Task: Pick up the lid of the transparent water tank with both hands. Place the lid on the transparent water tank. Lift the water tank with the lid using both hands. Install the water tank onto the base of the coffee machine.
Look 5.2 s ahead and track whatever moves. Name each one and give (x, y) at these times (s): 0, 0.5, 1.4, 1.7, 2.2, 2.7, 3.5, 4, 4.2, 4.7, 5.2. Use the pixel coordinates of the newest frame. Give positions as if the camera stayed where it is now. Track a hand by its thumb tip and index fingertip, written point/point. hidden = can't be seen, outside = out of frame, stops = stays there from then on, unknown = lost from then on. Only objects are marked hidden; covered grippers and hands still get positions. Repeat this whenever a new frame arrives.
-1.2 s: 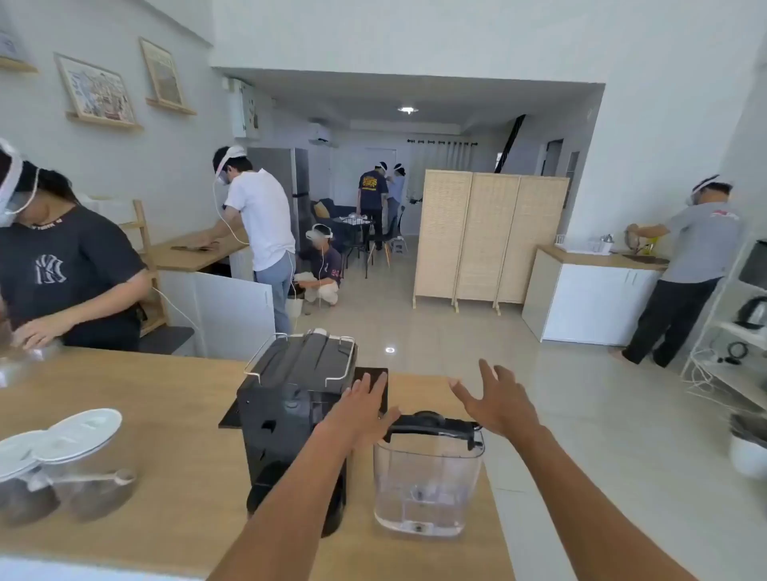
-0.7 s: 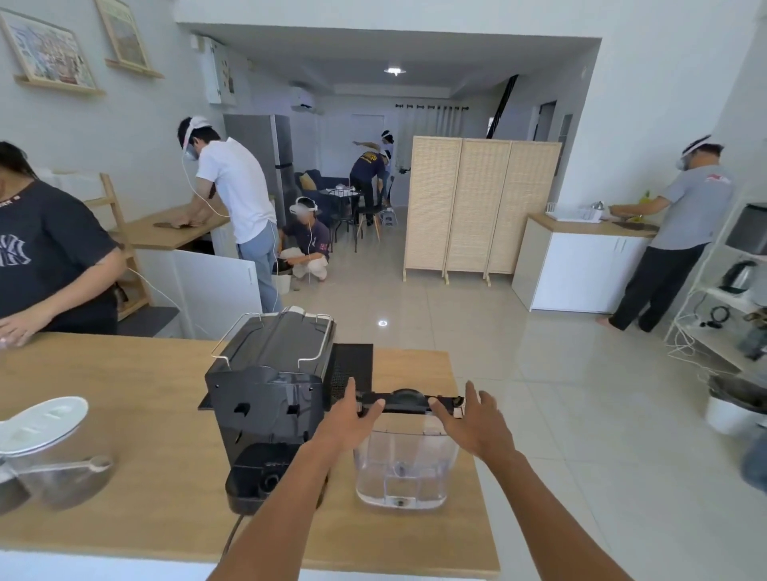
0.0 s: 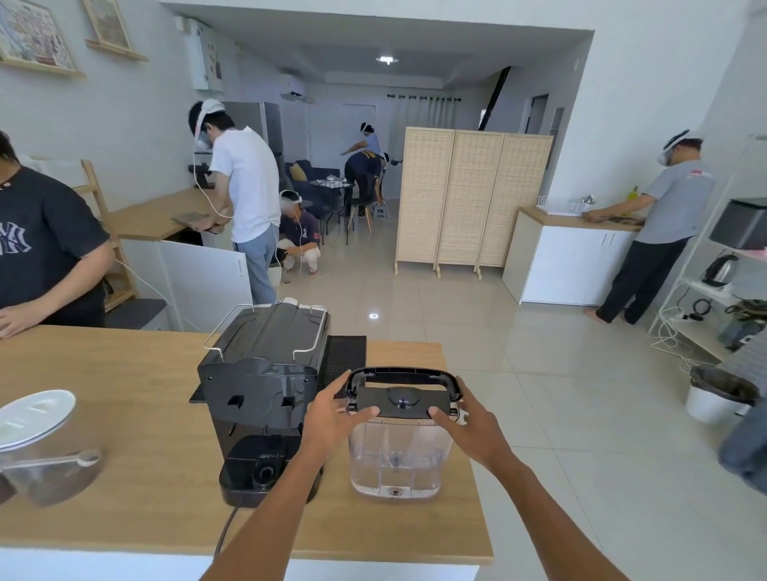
transparent water tank: (399, 453) (399, 453) (399, 453) (399, 453) (399, 453) (400, 452) (386, 454) (306, 453) (271, 448) (248, 440) (250, 437)
black water tank lid: (403, 394) (403, 394) (402, 389) (402, 390) (407, 396) (405, 400) (390, 402) (309, 392) (273, 388) (252, 384) (252, 379)
left hand: (383, 411)/(348, 372) (381, 407)/(350, 372) (378, 393)/(360, 377) (363, 367)/(363, 378) (360, 391)/(366, 372) (385, 419)/(358, 373) (370, 435)/(339, 374) (274, 429)/(238, 366) (237, 425)/(200, 362) (219, 412)/(183, 356) (219, 408)/(187, 355)
right hand: (430, 409)/(445, 376) (435, 405)/(449, 370) (445, 368)/(450, 356) (444, 365)/(445, 358) (440, 394)/(452, 368) (436, 417)/(453, 375) (412, 435)/(436, 376) (336, 434)/(369, 366) (298, 431)/(334, 365) (273, 418)/(315, 359) (273, 410)/(314, 354)

